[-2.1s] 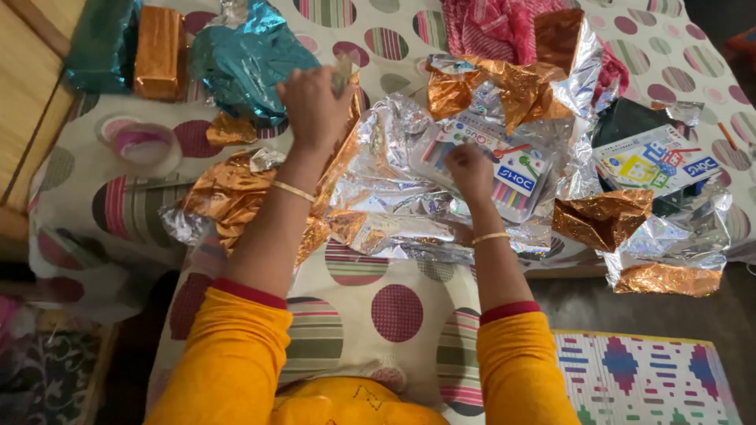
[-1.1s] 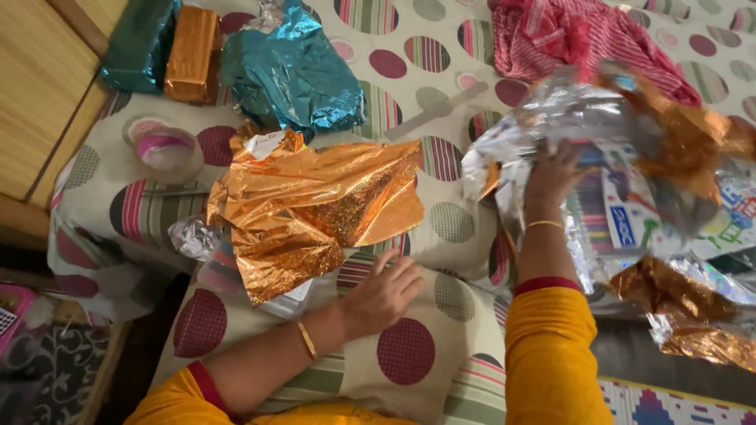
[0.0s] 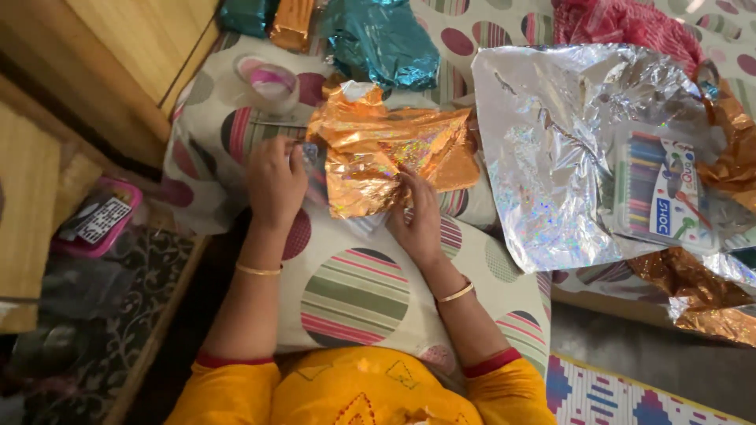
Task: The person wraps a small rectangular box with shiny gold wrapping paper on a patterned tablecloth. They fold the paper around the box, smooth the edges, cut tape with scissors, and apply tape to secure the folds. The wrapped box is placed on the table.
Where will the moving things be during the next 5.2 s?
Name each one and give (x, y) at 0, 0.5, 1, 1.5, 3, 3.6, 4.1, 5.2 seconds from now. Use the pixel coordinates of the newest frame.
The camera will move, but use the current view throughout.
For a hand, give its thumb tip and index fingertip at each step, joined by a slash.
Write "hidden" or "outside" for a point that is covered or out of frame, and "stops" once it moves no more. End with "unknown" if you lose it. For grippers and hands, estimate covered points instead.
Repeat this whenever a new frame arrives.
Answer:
gold wrapping sheet with silver backing: (387, 151) (397, 149) (431, 110) (556, 49) (413, 165) (399, 170) (396, 175) (385, 164)
clear brush pen box: (343, 203) (367, 217) (380, 228) (385, 262) (390, 250) stops
left hand: (301, 147)/(296, 143) (357, 192)/(342, 193) (335, 211)/(347, 198) (351, 225)/(361, 223) (429, 191)/(422, 177) (422, 184)/(425, 173) (408, 183)/(410, 174) (419, 175)/(401, 135)
right hand: (394, 201)/(403, 174) (395, 204)/(400, 188) (502, 85)/(502, 83) (632, 53)/(629, 43) (510, 202)/(512, 187) (470, 178)/(476, 168) (472, 158)/(474, 161) (449, 182)/(460, 187)

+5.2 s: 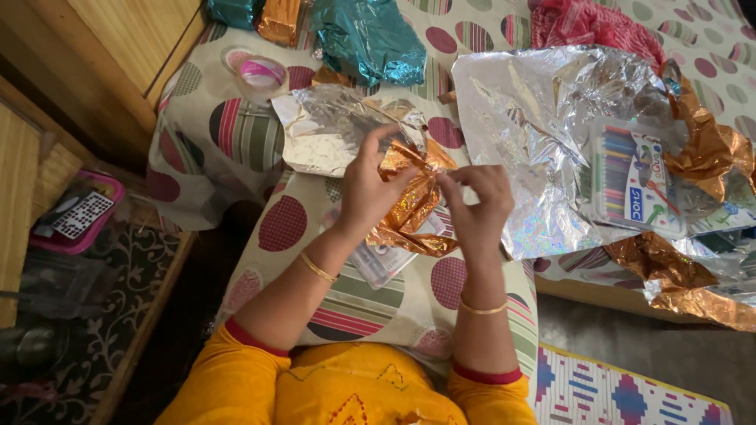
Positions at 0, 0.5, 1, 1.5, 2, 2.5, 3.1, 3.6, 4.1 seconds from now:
gold wrapping sheet with silver backing: (378, 159) (378, 161) (396, 181) (365, 182) (376, 167) (376, 163) (356, 167) (347, 169) (331, 162)
left hand: (412, 170)/(393, 131) (418, 177)/(405, 143) (361, 153)/(352, 121) (230, 120)/(304, 133) (353, 210)/(348, 189) (371, 226)/(373, 227) (360, 209)/(344, 190) (358, 205)/(353, 198) (359, 184)/(348, 171)
right hand: (441, 176)/(452, 179) (434, 181)/(439, 182) (501, 158)/(492, 160) (503, 144)/(497, 147) (467, 150)/(484, 136) (471, 189)/(478, 170) (482, 184)/(487, 171) (425, 180)/(425, 186) (410, 157)/(406, 135)

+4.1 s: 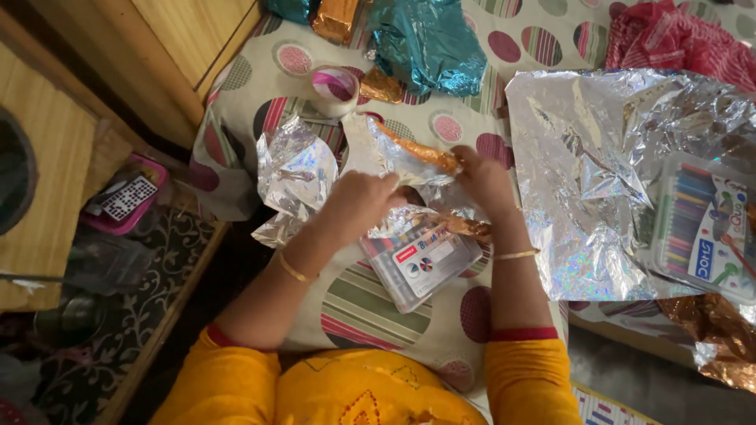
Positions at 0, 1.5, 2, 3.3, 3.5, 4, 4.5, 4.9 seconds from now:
gold wrapping sheet with silver backing: (372, 175) (414, 163) (421, 169) (407, 175) (402, 173) (399, 172) (401, 174) (384, 175)
clear brush pen box: (418, 257) (418, 257) (418, 257) (418, 257) (418, 257) (438, 286) (589, 299) (498, 216)
left hand: (399, 204)/(389, 188) (394, 210)/(385, 184) (393, 186)/(381, 171) (452, 261)/(477, 246) (452, 252)/(474, 229) (456, 230)/(464, 225) (458, 245)/(462, 238) (465, 287)/(468, 253)
right hand: (455, 177)/(455, 153) (476, 185)/(485, 159) (509, 182)/(519, 163) (521, 183)/(516, 172) (544, 196)/(545, 186) (464, 261)/(477, 251) (663, 316)/(657, 304) (560, 194)/(534, 186)

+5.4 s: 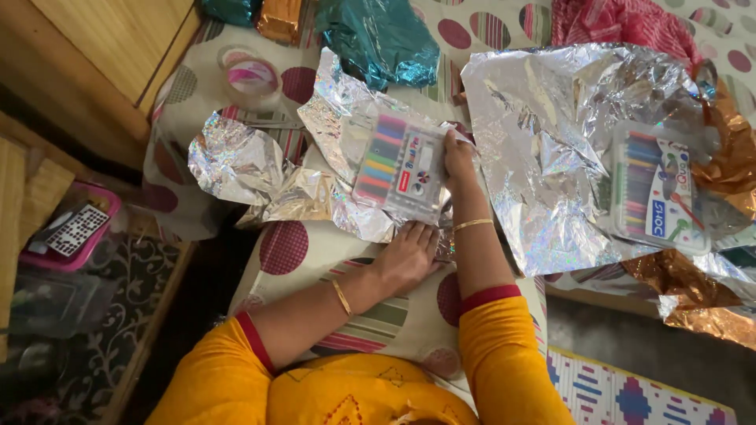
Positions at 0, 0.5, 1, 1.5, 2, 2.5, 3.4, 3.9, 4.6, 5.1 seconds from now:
gold wrapping sheet with silver backing: (340, 159) (341, 159) (344, 158) (340, 159) (345, 158) (345, 155) (340, 148) (331, 147) stops
clear brush pen box: (402, 168) (405, 166) (404, 166) (402, 163) (417, 162) stops
left hand: (440, 266)/(434, 230) (427, 243)/(430, 222) (407, 219)/(400, 191) (403, 217)/(396, 196) (284, 213)/(262, 238) (250, 174)/(263, 179) (253, 135)/(262, 148) (228, 97)/(227, 110) (177, 64)/(173, 54) (272, 186)/(278, 180)
right hand: (451, 132)/(439, 142) (441, 158)/(456, 148) (435, 162)/(451, 147) (409, 178)/(404, 159) (374, 190)/(374, 167) (374, 191)/(372, 173) (354, 189)/(360, 164) (333, 212)/(327, 175) (332, 210)/(331, 170) (360, 189)/(365, 151)

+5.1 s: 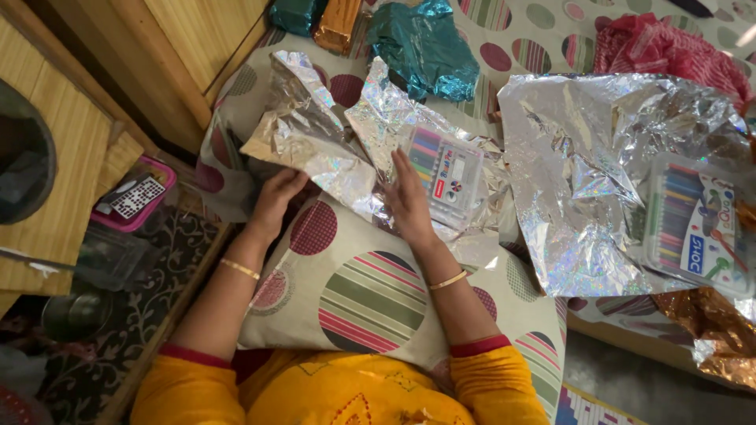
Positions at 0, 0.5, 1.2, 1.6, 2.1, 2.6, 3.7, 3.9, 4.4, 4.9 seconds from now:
gold wrapping sheet with silver backing: (364, 151) (364, 150) (404, 156) (436, 181) (445, 183) (451, 175) (457, 189) stops
clear brush pen box: (442, 175) (445, 177) (461, 179) hidden hidden hidden hidden hidden hidden hidden
left hand: (305, 179)/(311, 175) (334, 161)/(334, 141) (415, 173)/(420, 151) (441, 209)/(450, 190) (450, 226)/(464, 210) (440, 233)/(453, 216) (433, 185)/(435, 179) (429, 185)/(438, 175) (425, 206)/(436, 178) (422, 216)/(437, 175)
right hand: (387, 189)/(396, 154) (409, 199)/(403, 171) (436, 201)/(438, 181) (474, 203)/(471, 179) (466, 197)/(480, 177) (419, 224)/(422, 204) (462, 214)/(467, 196) (462, 209)/(464, 190) (471, 214)/(470, 190) (445, 218)/(441, 200)

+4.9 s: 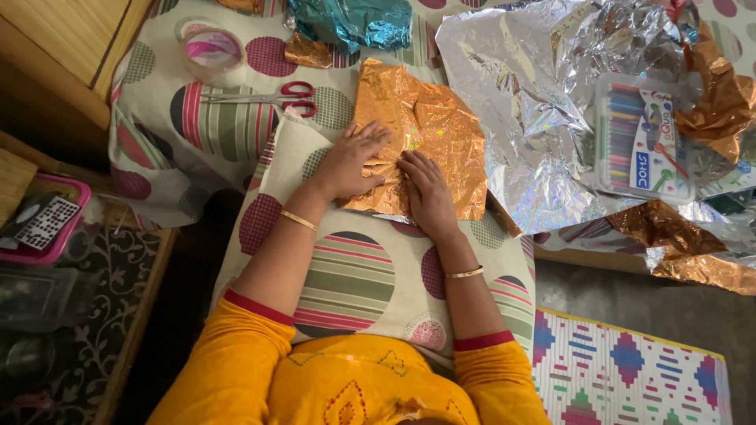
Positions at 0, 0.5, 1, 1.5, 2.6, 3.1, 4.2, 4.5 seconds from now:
gold wrapping sheet with silver backing: (416, 142) (414, 144) (414, 145) (414, 145) (417, 142) (415, 139) (397, 136) (411, 139)
strip of clear tape: hidden hidden hidden hidden hidden hidden (396, 52) (442, 62)
left hand: (384, 181)/(392, 134) (349, 154)/(344, 148) (350, 164)/(345, 156) (352, 163)/(349, 154) (416, 172)/(406, 120) stops
right hand: (408, 180)/(401, 161) (406, 178)/(400, 161) (409, 180)/(408, 156) (412, 182)/(418, 150) (434, 158)/(444, 127) (444, 145)/(442, 112) (403, 49)/(404, 45) (437, 35)/(429, 43)

